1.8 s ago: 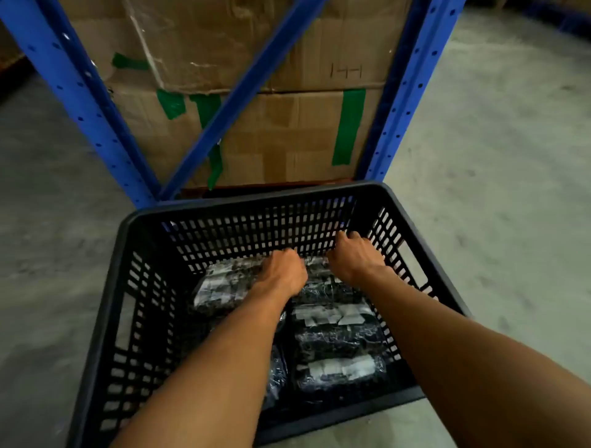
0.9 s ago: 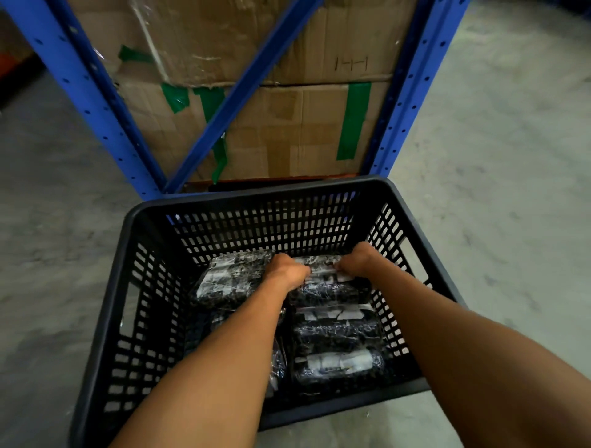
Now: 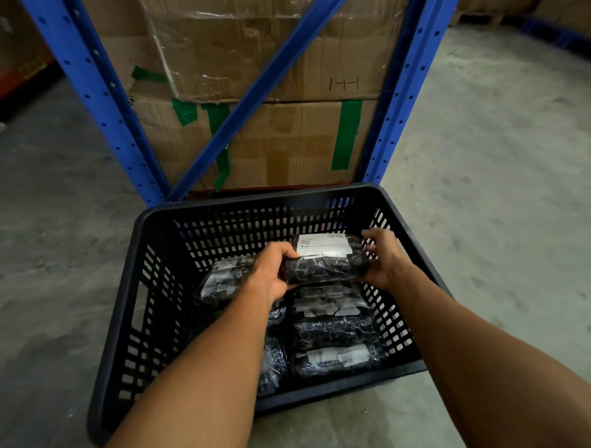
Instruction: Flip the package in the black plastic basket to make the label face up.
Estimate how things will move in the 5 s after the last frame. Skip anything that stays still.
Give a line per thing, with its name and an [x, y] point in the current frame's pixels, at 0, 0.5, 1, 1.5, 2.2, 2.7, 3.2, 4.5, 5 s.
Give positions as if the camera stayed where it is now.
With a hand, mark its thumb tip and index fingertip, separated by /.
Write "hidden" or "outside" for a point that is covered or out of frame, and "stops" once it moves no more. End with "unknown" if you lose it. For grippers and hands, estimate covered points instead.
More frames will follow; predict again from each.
black wrapped package with white label: [325, 258] [320, 258] [323, 261] [323, 271] [325, 269] [324, 275] [326, 273] [328, 282] [327, 280]
left hand: [301, 260]/[297, 253] [313, 272]/[303, 266] [315, 262]/[297, 268] [312, 279]/[302, 278] [311, 288]/[298, 275] [322, 268]/[294, 272] [318, 306]/[295, 276] [313, 313]/[293, 291] [314, 307]/[294, 293]
right hand: [359, 243]/[349, 245] [335, 259]/[329, 261] [327, 243]/[337, 253] [326, 255]/[333, 266] [333, 283]/[333, 272] [339, 276]/[343, 285] [339, 286]/[338, 286] [344, 299]/[353, 286] [343, 300]/[358, 292]

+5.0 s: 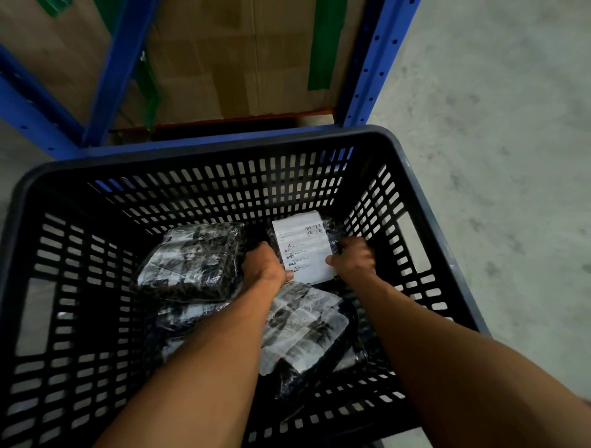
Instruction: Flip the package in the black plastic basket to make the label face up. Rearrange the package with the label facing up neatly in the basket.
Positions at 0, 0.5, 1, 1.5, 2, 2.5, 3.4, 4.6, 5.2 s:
black wrapped package with white label: [305, 248] [292, 270] [292, 270] [292, 270] [292, 270] hidden hidden hidden hidden
black wrapped package with white label: [300, 334] [291, 341] [285, 313] [251, 250] [285, 241] [312, 270] [311, 247] [330, 442] [330, 442]
black wrapped package with white label: [349, 358] [349, 358] [349, 358] [349, 358] [349, 358] [349, 358] [349, 358] [314, 369] [285, 287]
left hand: [291, 272]/[267, 256] [270, 308]/[260, 293] [245, 266]/[235, 284] [219, 128]/[199, 152] [279, 193]/[233, 173] [303, 267]/[259, 225] [303, 271]/[259, 232] [279, 339]/[266, 345] [249, 215]/[235, 243]
right hand: [325, 260]/[343, 248] [306, 291]/[331, 291] [335, 274]/[345, 302] [310, 247]/[297, 298] [310, 184]/[309, 222] [312, 255]/[342, 219] [310, 260]/[331, 238] [315, 334]/[340, 317] [331, 160]/[334, 223]

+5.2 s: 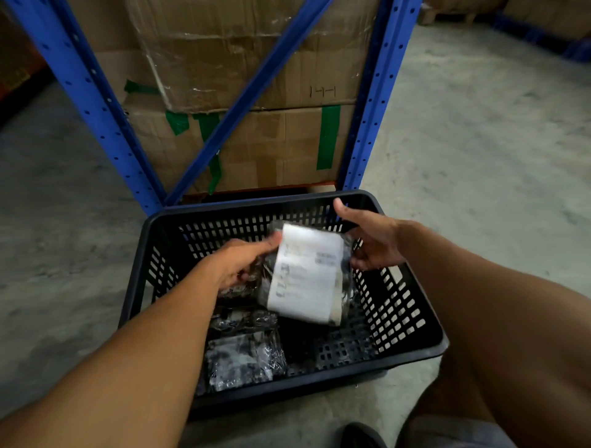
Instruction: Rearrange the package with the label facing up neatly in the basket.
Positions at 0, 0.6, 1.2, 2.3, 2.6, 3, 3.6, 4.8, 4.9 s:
black wrapped package with white label: [307, 274] [300, 241] [321, 259] [317, 267] stops
left hand: [287, 233]/[273, 258] [280, 222]/[282, 235] [312, 274]/[280, 247] [309, 279]/[287, 263] [293, 266]/[282, 266] [210, 267]/[191, 286] [219, 277]/[201, 298] [220, 264]/[214, 281] [219, 264]/[212, 274]
right hand: [331, 204]/[335, 243] [313, 221]/[321, 229] [331, 263]/[348, 238] [327, 274]/[342, 262] [329, 263]/[341, 251] [241, 266]/[260, 276] [237, 273]/[270, 291] [241, 306]/[258, 299] [244, 292]/[262, 294]

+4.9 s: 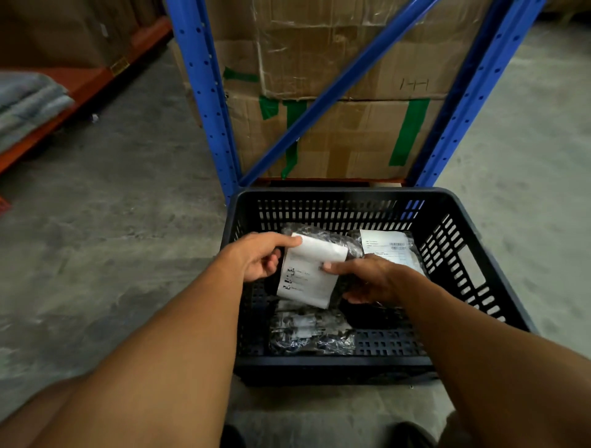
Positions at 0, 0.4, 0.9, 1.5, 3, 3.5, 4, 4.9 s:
black wrapped package with white label: [314, 268] [311, 247] [299, 255] [299, 264] stops
black wrapped package with white label: [310, 328] [310, 328] [310, 328] [310, 328] [312, 327] [311, 261] [310, 248] [302, 260]
left hand: [302, 241]/[291, 250] [307, 234]/[283, 235] [286, 253]/[270, 253] [286, 261]/[270, 267] [292, 311]/[278, 315] [272, 214]/[276, 247] [289, 220]/[284, 236] [288, 274]/[277, 269]
right hand: [322, 270]/[334, 277] [330, 218]/[345, 242] [306, 256]/[314, 255] [307, 262]/[321, 270] [331, 315]/[340, 324] [355, 213]/[344, 256] [331, 237]/[337, 245] [319, 270]/[329, 263]

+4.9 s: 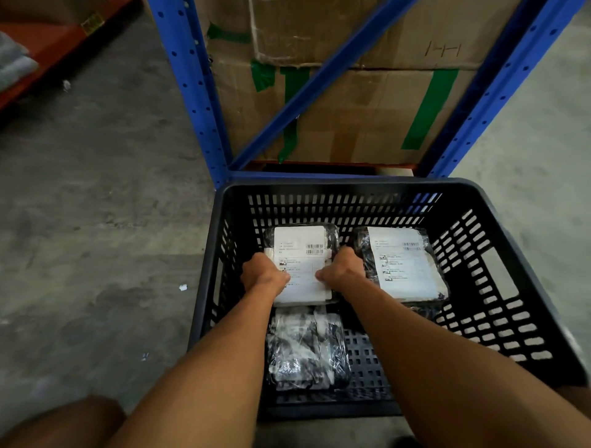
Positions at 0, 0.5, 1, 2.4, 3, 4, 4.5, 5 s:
black wrapped package with white label: [301, 264] [300, 263] [305, 324] stops
black wrapped package with white label: [307, 349] [307, 349] [306, 352] [305, 296] [301, 259] [300, 274] [301, 280] [314, 280]
left hand: [285, 277]/[273, 270] [286, 276]/[265, 271] [296, 344]/[281, 343] [277, 298]/[267, 290] [275, 233]/[271, 247] [257, 245]/[267, 279] [268, 256]/[265, 278] [291, 240]/[282, 230]
right hand: [320, 272]/[331, 264] [320, 273]/[336, 265] [325, 346]/[331, 355] [320, 283]/[332, 276] [317, 226]/[335, 239] [345, 243]/[340, 259] [343, 258]/[345, 270] [364, 266]/[368, 277]

